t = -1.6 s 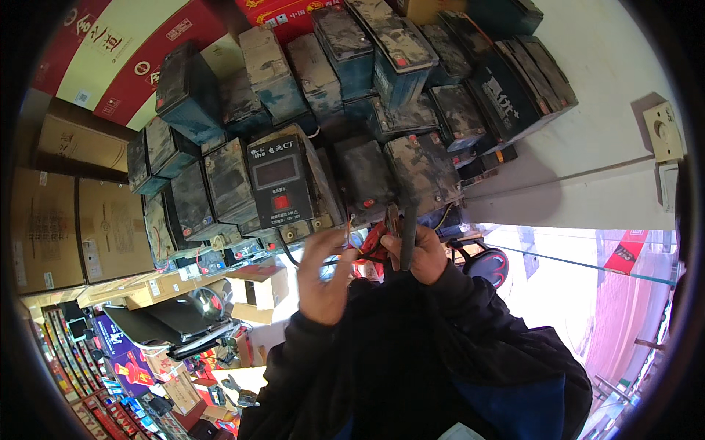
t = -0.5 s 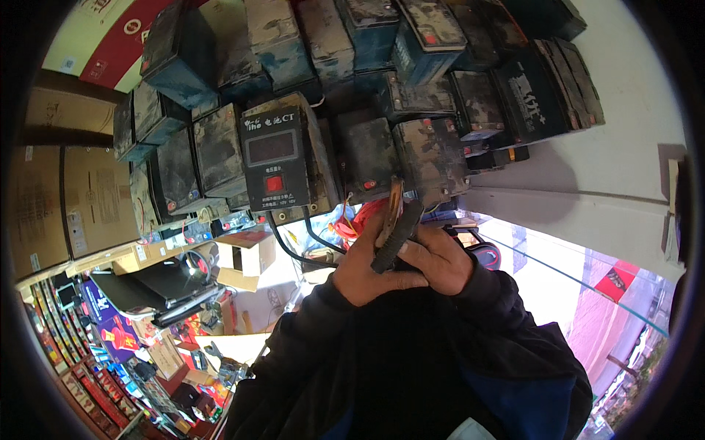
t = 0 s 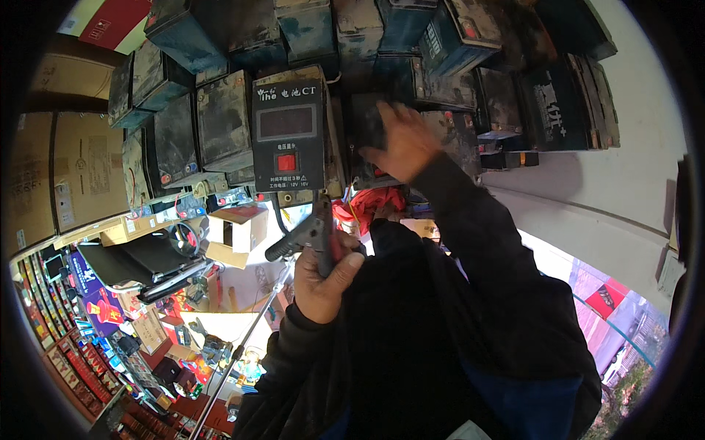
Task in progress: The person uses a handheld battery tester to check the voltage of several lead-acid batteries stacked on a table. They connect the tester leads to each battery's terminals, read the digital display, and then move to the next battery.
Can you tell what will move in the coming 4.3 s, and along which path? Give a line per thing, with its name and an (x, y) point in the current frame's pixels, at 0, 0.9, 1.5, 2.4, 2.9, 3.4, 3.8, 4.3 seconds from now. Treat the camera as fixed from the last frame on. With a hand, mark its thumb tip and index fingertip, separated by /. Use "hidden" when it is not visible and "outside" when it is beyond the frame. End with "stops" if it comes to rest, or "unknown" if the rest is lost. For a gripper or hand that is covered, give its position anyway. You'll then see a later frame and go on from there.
red-handled tester clamp: (331, 236) (314, 238) (305, 234) (324, 215) (390, 206) (422, 110) (373, 62) (387, 69)
black-handled tester clamp: (300, 236) (281, 232) (278, 228) (299, 207) (371, 195) (446, 129) (468, 108) (451, 103)
dark battery with white A+ lettering: (372, 137) (368, 143) (377, 182) (613, 94) (609, 100) stops
left hand: (359, 257)/(353, 242) (338, 256)/(337, 246) (327, 255)/(328, 244) (345, 240)/(345, 230) (404, 238)/(394, 210) (423, 128)/(426, 135) (385, 66)/(378, 60) (389, 65)/(382, 60)
right hand: (372, 151)/(386, 107) (363, 174)/(398, 114) (373, 218)/(408, 166) (619, 105)/(635, 77) (566, 144)/(574, 122) (446, 142)/(446, 121) (461, 116)/(453, 125) (445, 107)/(441, 115)

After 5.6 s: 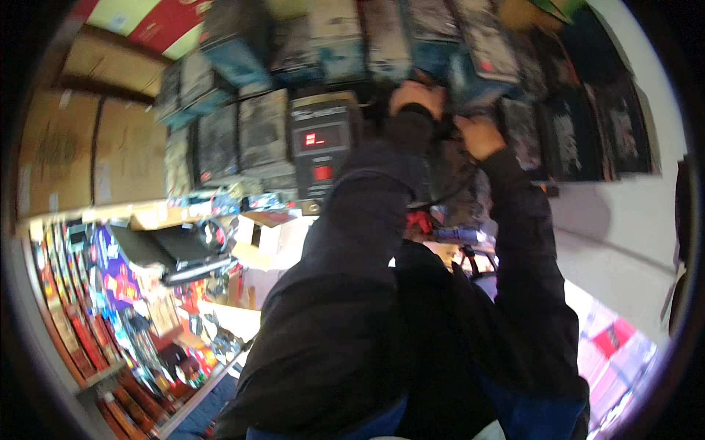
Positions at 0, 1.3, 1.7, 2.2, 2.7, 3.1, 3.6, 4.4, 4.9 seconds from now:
red-handled tester clamp: (427, 85) (426, 78) (436, 105) (399, 221) (345, 244) (307, 250) (303, 227) (293, 222) (295, 226)
black-handled tester clamp: (465, 114) hidden (472, 138) (419, 215) (365, 263) (328, 265) (322, 237) (312, 230) (317, 233)
long dusty teal battery: (485, 53) (485, 53) (485, 53) (485, 53) (485, 53) (485, 53) (474, 28) (480, 36) (475, 35)
left hand: (440, 88)/(423, 94) (443, 89)/(421, 95) (450, 109)/(439, 108) (413, 240)/(407, 224) (379, 264)/(372, 251) (347, 260)/(345, 255) (340, 231)/(339, 221) (330, 224)/(329, 214) (335, 227)/(330, 217)
right hand: (461, 130)/(457, 124) (464, 125)/(459, 115) (462, 148)/(455, 147) (418, 224)/(415, 204) (413, 230)/(409, 200) (393, 203)/(400, 169) (471, 82)/(507, 41) (476, 85)/(505, 41) (474, 65)/(497, 20)

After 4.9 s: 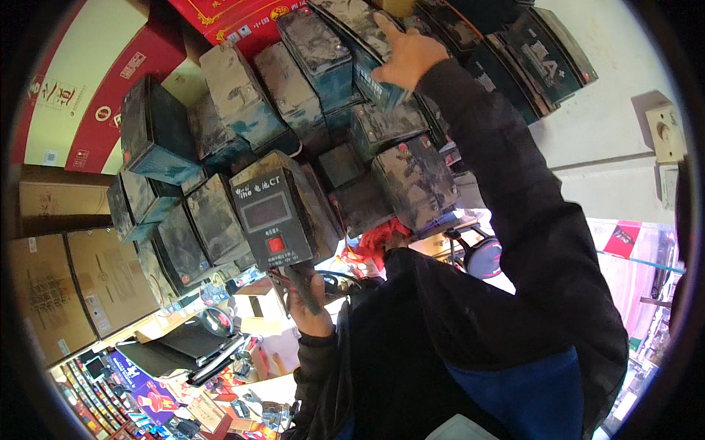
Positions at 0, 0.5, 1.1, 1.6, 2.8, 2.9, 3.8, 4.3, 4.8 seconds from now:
red-handled tester clamp: (281, 291) (282, 284) (283, 289) (296, 287) (347, 240) (346, 238) hidden hidden (342, 226)
black-handled tester clamp: (303, 289) (302, 280) (305, 293) (324, 286) (361, 245) (361, 245) (360, 246) (355, 235) (362, 229)
long dusty teal battery: (366, 42) (391, 77) (394, 77) (401, 84) (401, 84) (401, 84) (401, 84) (401, 84) (389, 67)
battery with mottled dusty top: (415, 181) (415, 181) (415, 181) (417, 191) (383, 199) (383, 198) (377, 205) (376, 203) (406, 210)
left hand: (316, 278)/(308, 270) (312, 269)/(313, 266) (323, 281)/(318, 273) (335, 280)/(330, 273) (371, 249)/(367, 241) (369, 242)/(368, 236) (356, 229)/(364, 225) (348, 222)/(356, 215) (375, 233)/(371, 229)
right hand: (377, 71)/(382, 16) (404, 99)/(399, 41) (411, 112)/(403, 49) (411, 229)/(444, 186) (386, 241)/(411, 210) (386, 242)/(410, 211) (399, 230)/(394, 190) (393, 230)/(398, 190) (411, 124)/(438, 74)

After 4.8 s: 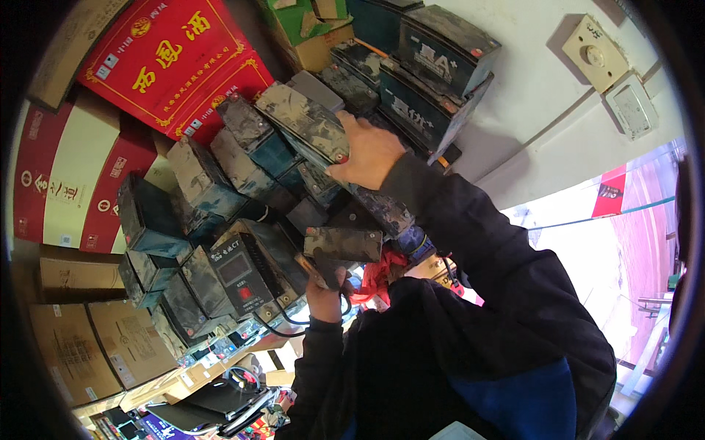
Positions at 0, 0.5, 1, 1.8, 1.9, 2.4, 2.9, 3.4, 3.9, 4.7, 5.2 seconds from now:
black handheld battery tester: (240, 274) (240, 274) (240, 274) (249, 258) (246, 255) (245, 263) (255, 251) (234, 262) stops
red-handled tester clamp: (310, 271) (315, 197) (317, 173) (319, 134) (317, 129) (336, 177) (294, 257) (215, 322) (223, 309) (236, 319) (237, 313)
black-handled tester clamp: (328, 269) (327, 193) (330, 168) (334, 128) (333, 125) (350, 173) (312, 259) (236, 311) (232, 301) (246, 310) (247, 303)
long dusty teal battery: (305, 126) (317, 130) (347, 162) (351, 87) (345, 89) (332, 75) (338, 88) stops
small dusty teal battery: (319, 183) (319, 183) (319, 183) (319, 183) (319, 183) (319, 183) (319, 183) (319, 183) (324, 174) (324, 191) (300, 173)
left hand: (340, 271)/(337, 268) (343, 205)/(346, 202) (349, 192)/(349, 188) (343, 142)/(339, 134) (343, 134)/(339, 128) (358, 184)/(363, 178) (327, 256)/(324, 245) (224, 302)/(241, 300) (242, 280)/(231, 274) (249, 285)/(249, 284) (251, 282)/(249, 280)
right hand: (334, 170)/(349, 116) (348, 162)/(361, 118) (386, 197)/(398, 145) (362, 112)/(382, 68) (356, 107)/(368, 68) (343, 75)/(340, 43) (349, 167)/(345, 134) (290, 279)/(274, 262) (343, 186)/(315, 153) (345, 197)/(300, 179) (326, 181)/(282, 141)

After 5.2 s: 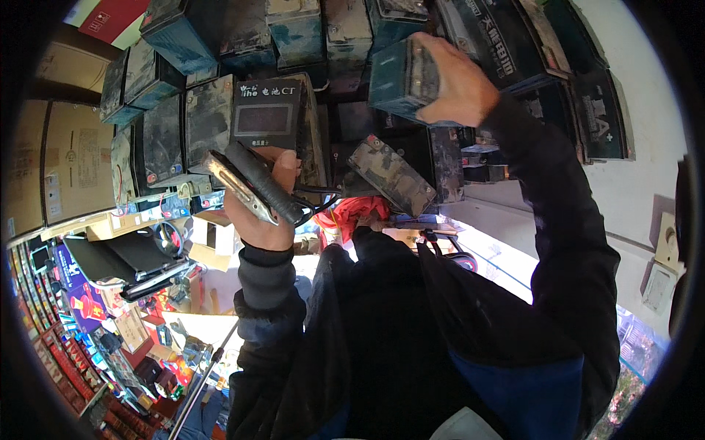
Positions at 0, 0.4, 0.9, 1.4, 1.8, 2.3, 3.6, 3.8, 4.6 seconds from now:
red-handled tester clamp: (241, 189) (246, 188) (242, 190) (242, 200) (301, 193) (280, 199) (346, 180) (348, 179) (436, 106)
black-handled tester clamp: (263, 183) (268, 184) (264, 187) (265, 198) (401, 159) (426, 107) (397, 112) (400, 112) (418, 108)
small dusty teal battery: (410, 79) (476, 120) (484, 118) (501, 122) stops
left hand: (290, 160)/(282, 154) (291, 165)/(277, 148) (291, 164)/(275, 147) (299, 174)/(277, 155) (339, 208)/(334, 191) (282, 191)/(311, 202) (358, 195)/(366, 187) (360, 197)/(367, 190) (284, 169)/(224, 125)
right hand: (428, 107)/(420, 37) (495, 152)/(476, 83) (513, 140)/(499, 94) (464, 197)/(475, 174) (401, 181)/(397, 156) (435, 79)/(419, 106) (398, 94)/(399, 107) (402, 98)/(410, 109) (435, 109)/(420, 96)

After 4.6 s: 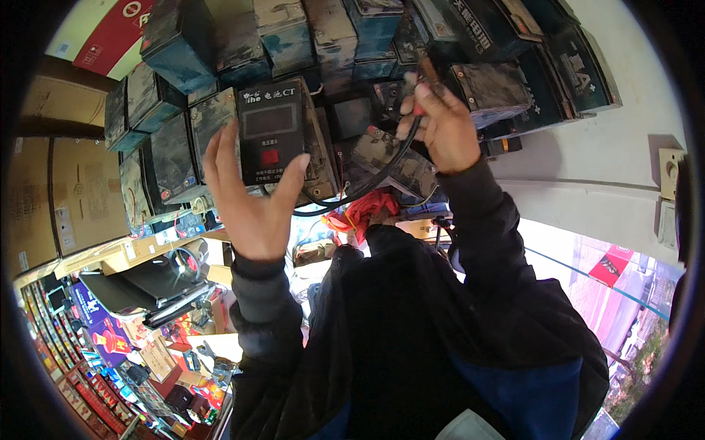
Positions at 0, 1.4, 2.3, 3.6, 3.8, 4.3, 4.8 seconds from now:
black handheld battery tester: (272, 132) (301, 88) (307, 87) (311, 86) (309, 85) (320, 81) (320, 81)
red-handled tester clamp: (425, 88) (396, 77) hidden hidden hidden hidden hidden
black-handled tester clamp: (409, 92) (402, 94) (396, 100) (388, 93) (389, 96) (393, 102) (404, 95)
left hand: (295, 163)/(234, 129) (299, 115)/(300, 100) (307, 114)/(304, 101) (308, 113)/(305, 98) (307, 112)/(306, 100) (315, 111)/(309, 98) (315, 110)/(308, 97)
right hand: (424, 90)/(409, 81) (387, 74)/(397, 82) (403, 95)/(407, 95) (393, 92)/(401, 90) (388, 77)/(405, 88) (389, 83)/(399, 90) (401, 73)/(402, 75)

